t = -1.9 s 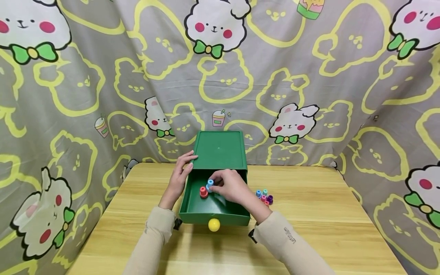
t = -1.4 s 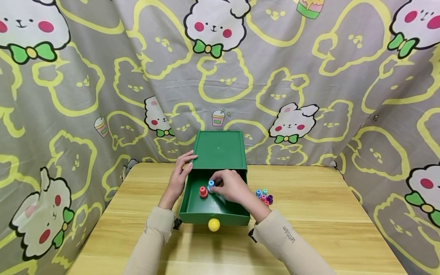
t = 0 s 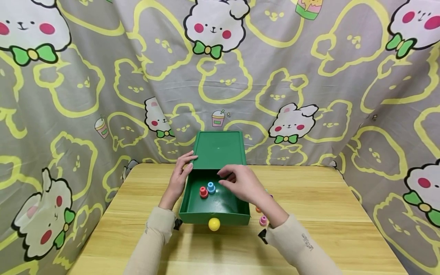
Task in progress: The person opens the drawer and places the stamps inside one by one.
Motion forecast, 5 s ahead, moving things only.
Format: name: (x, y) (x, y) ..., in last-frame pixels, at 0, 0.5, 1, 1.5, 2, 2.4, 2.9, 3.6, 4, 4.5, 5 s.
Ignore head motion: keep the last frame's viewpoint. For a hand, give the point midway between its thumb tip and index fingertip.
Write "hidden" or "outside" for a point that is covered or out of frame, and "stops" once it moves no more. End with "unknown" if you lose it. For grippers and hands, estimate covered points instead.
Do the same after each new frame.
purple stamp: (270, 199) (270, 199) (270, 199) (270, 199) (270, 199) (271, 199) (270, 199) (272, 198) (273, 196) (275, 192) (275, 187)
right hand: (218, 180) (249, 175) (269, 179) (275, 193) (273, 199) (272, 200) (271, 201) (272, 201) (274, 199) (276, 195) (275, 189)

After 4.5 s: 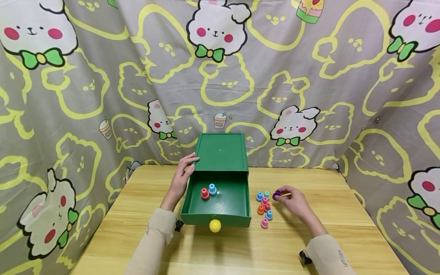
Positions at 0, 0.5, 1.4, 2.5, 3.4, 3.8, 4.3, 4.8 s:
purple stamp: (276, 194) (276, 189) (267, 182) (249, 177) (232, 178) (228, 178) (226, 179) (225, 182)
right hand: (278, 197) (277, 192) (268, 184) (249, 179) (231, 180) (227, 181) (226, 182) (223, 185)

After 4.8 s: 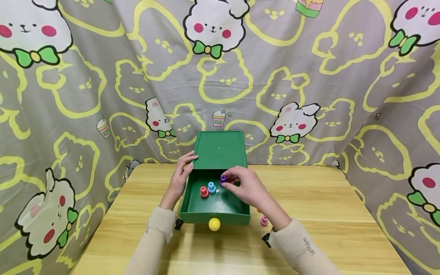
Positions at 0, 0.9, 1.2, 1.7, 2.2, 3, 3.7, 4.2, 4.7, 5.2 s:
right hand: (222, 184) (219, 188) (218, 190) (218, 191) (220, 191) (227, 191) (223, 217) (218, 233) (215, 232) (211, 229)

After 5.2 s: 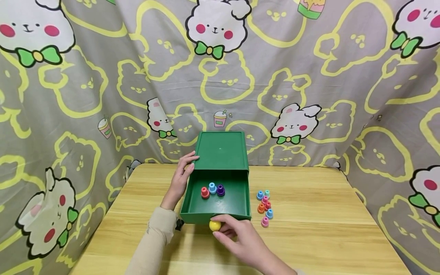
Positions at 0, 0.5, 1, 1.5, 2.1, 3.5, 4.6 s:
green drawer with yellow knob: (217, 202) (217, 201) (218, 198) (219, 192) (219, 185) (219, 176) (220, 177)
right hand: (211, 230) (211, 229) (213, 224) (214, 211) (216, 195) (217, 181) (218, 182)

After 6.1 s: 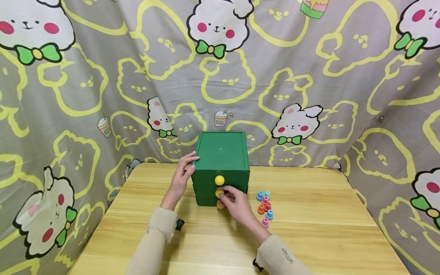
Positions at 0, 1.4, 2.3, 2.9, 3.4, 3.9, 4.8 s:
green drawer with yellow knob: (217, 191) (219, 194) (219, 198) (219, 204) (219, 208) (219, 212) (219, 213)
right hand: (218, 194) (218, 199) (217, 210) (216, 218) (214, 228) (214, 236) (214, 243)

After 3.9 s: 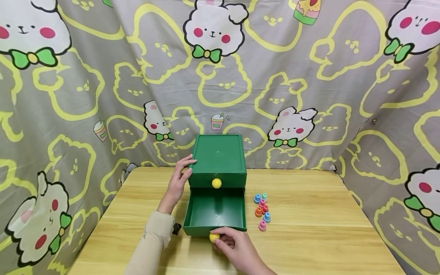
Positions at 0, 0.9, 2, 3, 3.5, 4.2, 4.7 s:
pink stamp: (262, 226) (262, 226) (262, 226) (262, 226) (262, 226) (261, 220) (261, 211)
right hand: (212, 239) (212, 246) (267, 212) (262, 228) (261, 230) (261, 221) (261, 212)

